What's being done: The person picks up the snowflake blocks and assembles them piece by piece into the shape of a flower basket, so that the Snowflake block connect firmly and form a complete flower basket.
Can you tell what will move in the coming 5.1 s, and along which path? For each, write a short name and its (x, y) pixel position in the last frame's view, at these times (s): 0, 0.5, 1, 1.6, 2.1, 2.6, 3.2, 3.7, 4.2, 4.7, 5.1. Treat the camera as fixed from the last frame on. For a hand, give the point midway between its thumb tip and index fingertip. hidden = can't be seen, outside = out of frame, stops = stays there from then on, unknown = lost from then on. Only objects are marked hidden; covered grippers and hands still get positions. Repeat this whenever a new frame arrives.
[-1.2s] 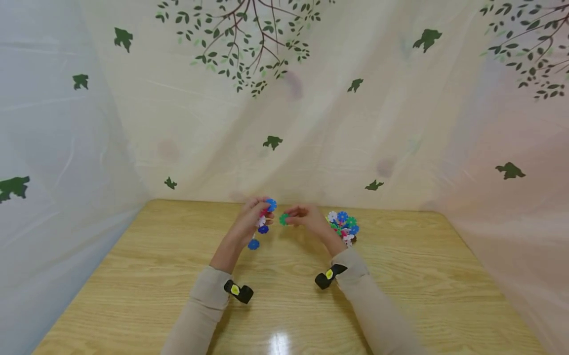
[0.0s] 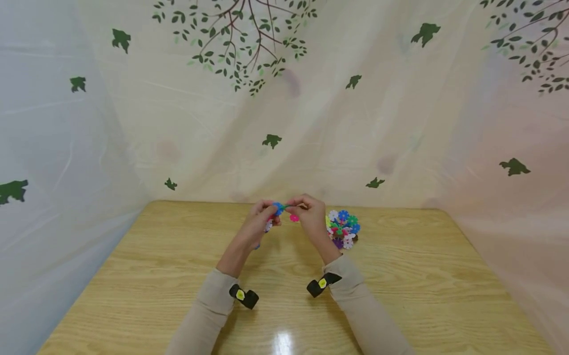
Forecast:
white, pink and blue snowflake block chain: (274, 216) (269, 213) (262, 209) (260, 209) (262, 211) (261, 211) (262, 213) (260, 212) (262, 211) (259, 212) (246, 207)
green snowflake block: (286, 206) (282, 204) (274, 199) (273, 199) (273, 201) (273, 201) (274, 203) (273, 205) (274, 206) hidden hidden
pink snowflake block: (294, 218) (294, 218) (294, 218) (294, 217) (288, 225) (283, 209) (285, 202) (283, 206) (284, 206) (280, 204) (265, 193)
left hand: (279, 206) (274, 202) (267, 198) (265, 199) (266, 199) (266, 200) (267, 202) (272, 205) (276, 204) (277, 202) (262, 193)
right hand: (286, 205) (286, 202) (295, 215) (296, 220) (291, 225) (286, 206) (288, 198) (285, 202) (285, 201) (284, 199) (274, 215)

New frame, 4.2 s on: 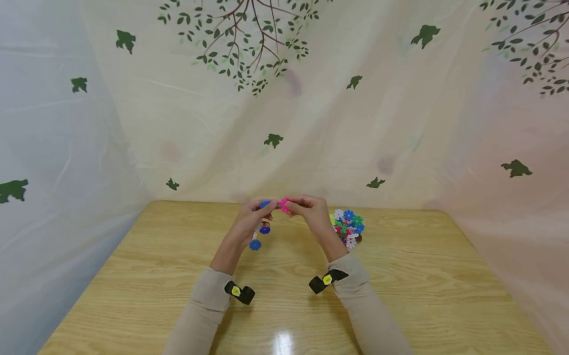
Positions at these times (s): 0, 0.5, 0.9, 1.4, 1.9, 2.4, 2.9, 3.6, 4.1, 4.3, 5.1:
white, pink and blue snowflake block chain: (263, 210) (261, 211) (248, 206) (247, 209) (249, 212) (251, 214) (254, 217) (261, 219) (264, 227) (259, 227) (243, 223)
pink snowflake block: (285, 205) (281, 203) (267, 192) (259, 189) (259, 190) (263, 193) (267, 197) (275, 200) (271, 199) (266, 201) (250, 195)
dark blue snowflake block: (265, 230) (265, 230) (265, 230) (265, 230) (266, 234) (269, 237) (279, 200) (284, 199) (278, 201) (275, 201) (263, 197)
left hand: (277, 203) (278, 201) (264, 193) (258, 190) (257, 190) (260, 193) (265, 195) (273, 198) (275, 199) (271, 199) (258, 195)
right hand: (286, 201) (286, 199) (275, 215) (268, 229) (267, 234) (270, 235) (281, 199) (286, 197) (281, 199) (279, 200) (258, 244)

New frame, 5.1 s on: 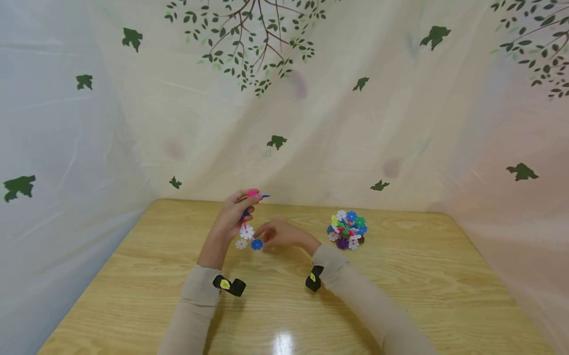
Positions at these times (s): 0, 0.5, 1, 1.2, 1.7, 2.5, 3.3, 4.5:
light blue snowflake block: (257, 245) (262, 245) (275, 231) (280, 211) (282, 200) stops
left hand: (260, 194) (264, 195) (265, 194) (265, 194) (267, 196) (269, 197) (270, 198) (274, 195)
right hand: (260, 243) (261, 247) (273, 229) (280, 209) (284, 196) stops

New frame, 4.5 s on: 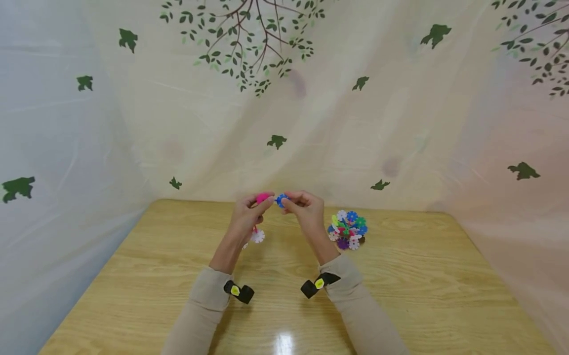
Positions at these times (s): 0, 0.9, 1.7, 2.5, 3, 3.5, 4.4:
white, pink and blue snowflake block chain: (255, 228) (254, 230) (232, 229) (239, 229) (241, 229) (244, 231) (254, 230)
pink snowflake block: (262, 198) (256, 201) (236, 198) (245, 198) (248, 197) (251, 200) (258, 201)
light blue snowflake block: (281, 200) (276, 201) (258, 198) (265, 200) (267, 200) (271, 203) (278, 202)
white snowflake block: hidden hidden (252, 236) (272, 235) (285, 202) (283, 201) (289, 200)
left hand: (274, 196) (272, 200) (255, 196) (262, 197) (263, 197) (268, 198) (275, 198)
right hand: (284, 197) (278, 197) (255, 237) (275, 234) (285, 200) stops

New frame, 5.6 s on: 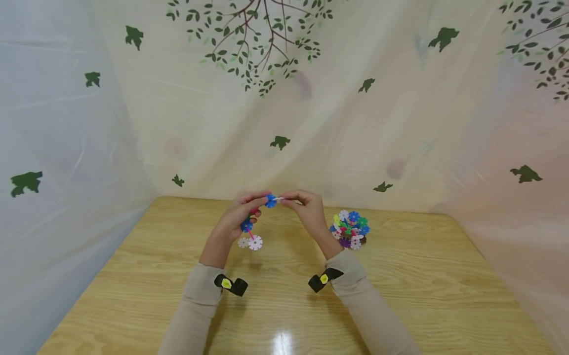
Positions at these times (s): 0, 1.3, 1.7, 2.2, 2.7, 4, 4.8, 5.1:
white, pink and blue snowflake block chain: (250, 234) (241, 232) (243, 233) (245, 233) (246, 233) (251, 232) (264, 211) (277, 207)
green snowflake block: hidden hidden hidden hidden hidden hidden (267, 194) (279, 190)
pink snowflake block: (254, 209) (246, 208) (248, 210) (251, 209) (251, 209) hidden (272, 187) (282, 182)
dark blue snowflake block: hidden hidden hidden hidden hidden hidden (281, 185) (291, 181)
light blue snowflake block: (270, 200) (261, 198) (264, 199) (267, 200) (267, 201) (270, 199) (290, 186) (300, 181)
white snowflake block: (280, 198) (270, 195) (273, 197) (277, 199) (276, 200) (278, 200) (299, 187) (310, 183)
white snowflake block: (244, 242) (269, 243) (286, 209) (289, 198) (286, 201) (287, 202) (308, 191) (319, 186)
left hand: (269, 195) (260, 193) (263, 195) (266, 195) (267, 196) (270, 194) (270, 195) (284, 200)
right hand: (282, 198) (267, 243) (286, 207) (291, 195) (288, 197) (289, 197) (310, 187) (321, 182)

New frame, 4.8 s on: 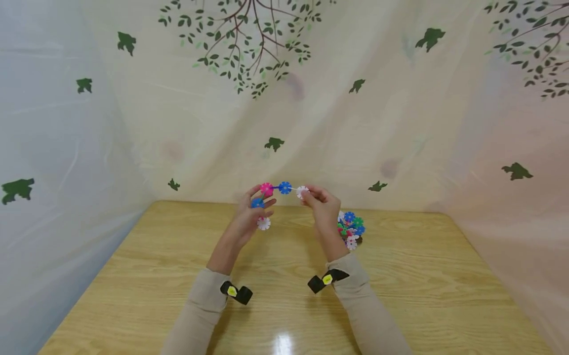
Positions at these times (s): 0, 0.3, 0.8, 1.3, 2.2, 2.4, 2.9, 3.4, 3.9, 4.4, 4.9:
white, pink and blue snowflake block chain: (260, 213) (272, 209) (295, 199) (323, 200) (327, 216) (328, 217) (329, 216) (326, 215) (324, 215) stops
green snowflake block: (262, 196) (273, 192) (299, 183) (333, 186) (335, 202) (336, 204) (337, 203) (335, 203) stops
pink snowflake block: (267, 189) (277, 184) (307, 176) (343, 182) (342, 198) (344, 199) (346, 199) (344, 200) stops
dark blue snowflake block: (276, 187) (286, 182) (316, 178) (351, 186) (350, 200) (352, 202) (353, 202) (351, 203) stops
light blue snowflake block: (284, 187) (295, 182) (326, 180) (358, 191) (358, 204) (358, 204) (358, 205) (356, 206) stops
white snowflake block: (293, 188) (304, 184) (335, 183) (366, 197) (364, 208) (365, 209) (364, 210) (362, 211) stops
white snowflake block: (302, 192) (312, 187) (343, 188) (370, 203) (369, 212) (369, 212) (368, 214) (365, 215) stops
left hand: (265, 197) (279, 202) (300, 197) (323, 198) (328, 224) (328, 225) (329, 224) (327, 221) (325, 219) (321, 219) (320, 217)
right hand: (305, 189) (315, 183) (345, 187) (369, 201) (370, 210) (369, 210) (368, 212) (366, 214) stops

